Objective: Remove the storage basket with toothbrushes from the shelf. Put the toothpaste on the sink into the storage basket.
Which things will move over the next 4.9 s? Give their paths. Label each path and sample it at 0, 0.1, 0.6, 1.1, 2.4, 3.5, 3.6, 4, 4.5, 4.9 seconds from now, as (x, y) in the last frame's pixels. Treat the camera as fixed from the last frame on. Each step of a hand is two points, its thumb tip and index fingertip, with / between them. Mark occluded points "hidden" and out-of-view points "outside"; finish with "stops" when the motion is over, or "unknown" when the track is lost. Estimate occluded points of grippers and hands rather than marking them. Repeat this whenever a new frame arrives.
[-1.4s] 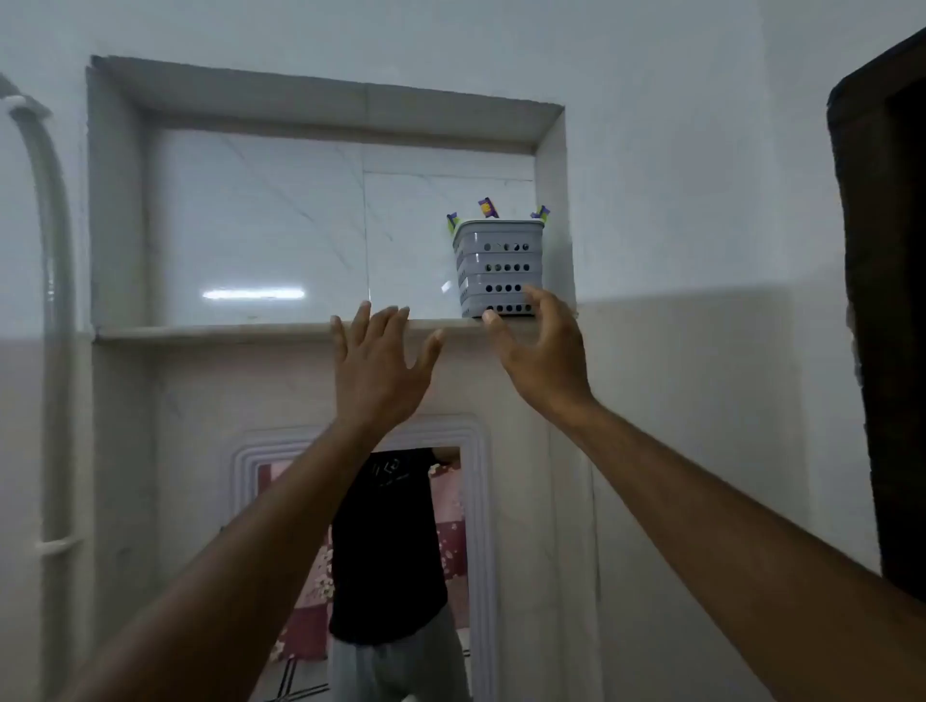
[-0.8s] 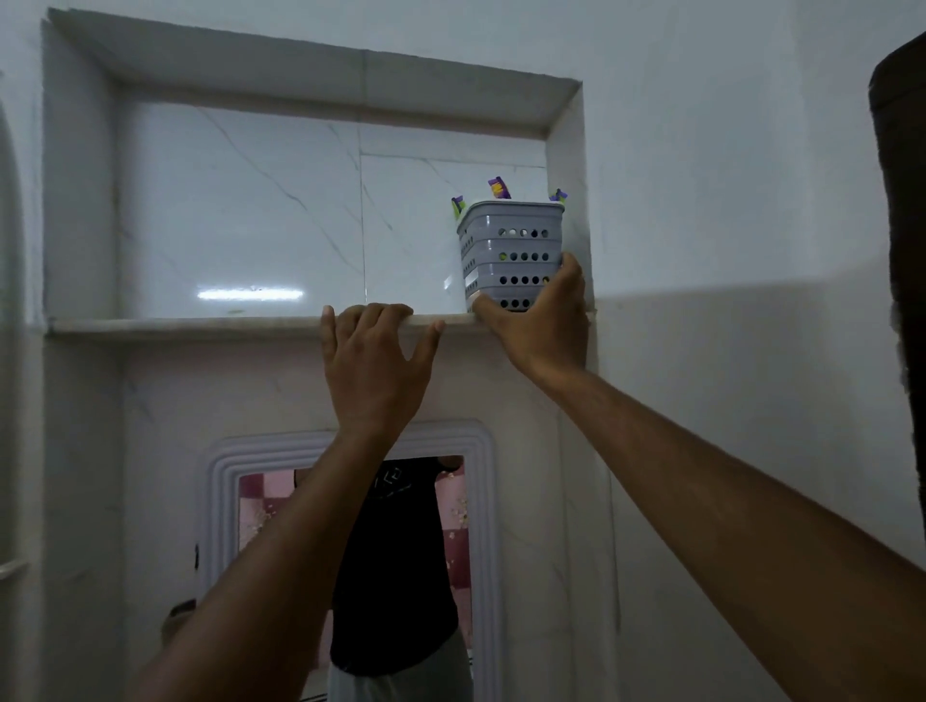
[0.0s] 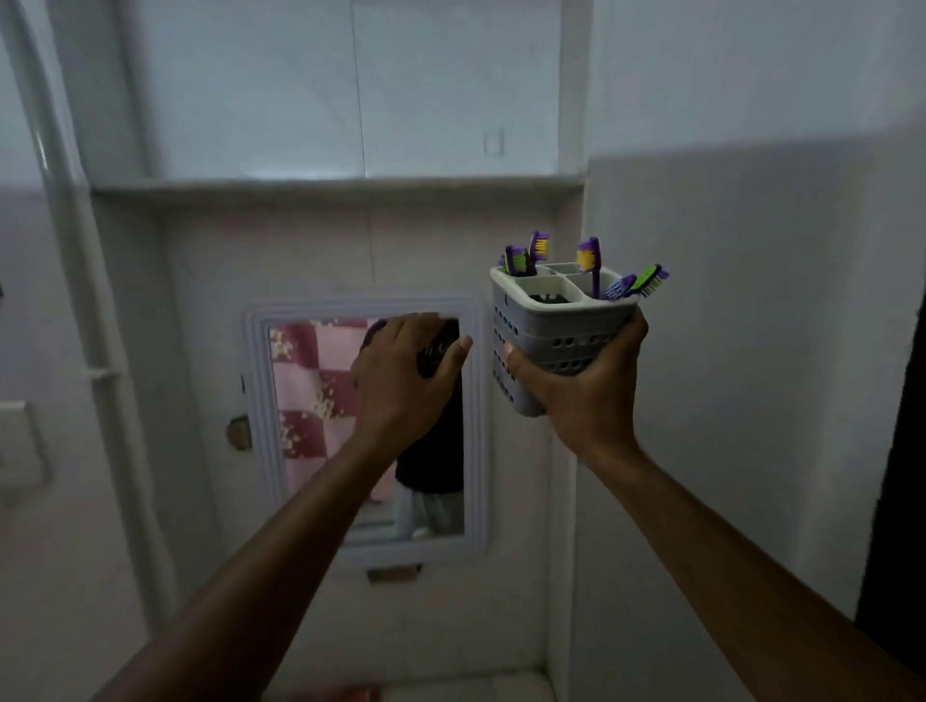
grey perforated basket with toothbrushes: (558, 333) (558, 394) (545, 653) outside outside outside outside outside outside outside
short red toothpaste tube with purple end: hidden outside outside outside (467, 660) (477, 673) (474, 671) (475, 674) (483, 680) (489, 682)
long orange-red toothpaste tube: (347, 695) (347, 695) (347, 695) (347, 695) (347, 695) (347, 695) (347, 695) (344, 699) (352, 693) (412, 677)
left hand: (465, 337)/(442, 319) (464, 395)/(441, 375) (391, 669)/(384, 657) outside (466, 676)/(469, 655) (345, 688)/(348, 667) (343, 697)/(345, 669) outside/(329, 685) (343, 696)/(340, 692) (404, 677)/(404, 662)
right hand: (506, 350)/(603, 295) (509, 410)/(599, 353) (508, 688)/(575, 603) outside outside outside stops

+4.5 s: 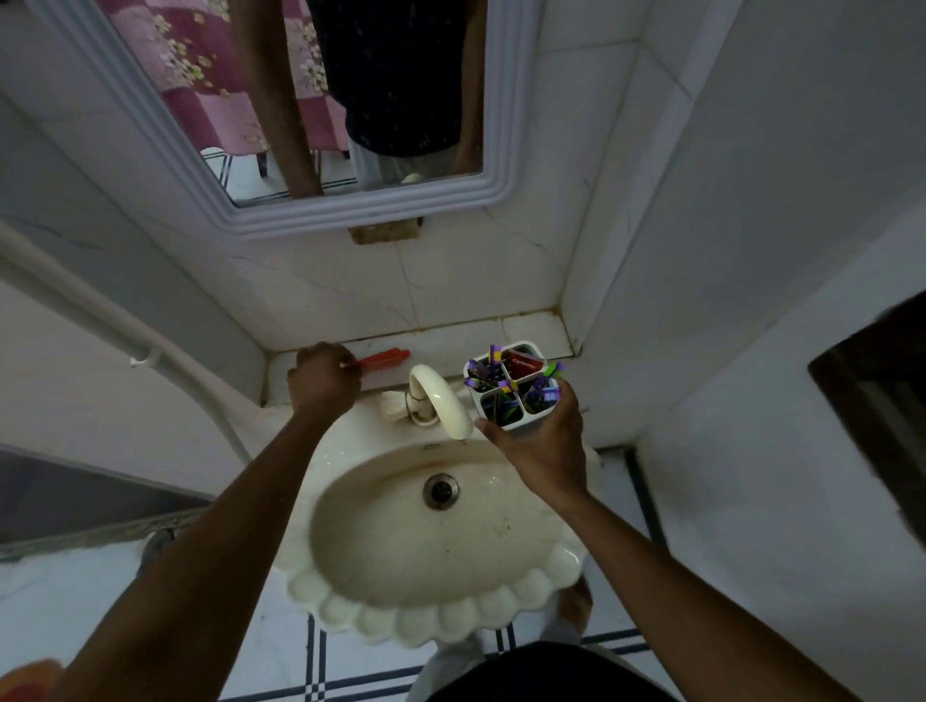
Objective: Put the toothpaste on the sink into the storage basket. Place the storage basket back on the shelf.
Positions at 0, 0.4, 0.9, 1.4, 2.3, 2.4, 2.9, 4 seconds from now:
grey perforated basket with toothbrushes: (512, 391) (516, 388) (523, 389) (520, 392) (566, 303) (583, 242) hidden hidden
short red toothpaste tube with purple end: (522, 363) (525, 362) (525, 364) (523, 365) (589, 227) (632, 140) hidden hidden
long orange-red toothpaste tube: (368, 363) (435, 362) (500, 402) (507, 406) (547, 248) (573, 163) hidden hidden
left hand: (359, 368)/(355, 365) (426, 365)/(424, 351) (498, 397)/(491, 350) (496, 397)/(486, 354) (423, 282)/(400, 250) (413, 227)/(385, 188) unknown
right hand: (477, 424)/(555, 377) (477, 423)/(555, 374) (480, 425)/(556, 376) (475, 433)/(549, 382) (519, 308)/(612, 245) (537, 241)/(648, 167) unknown

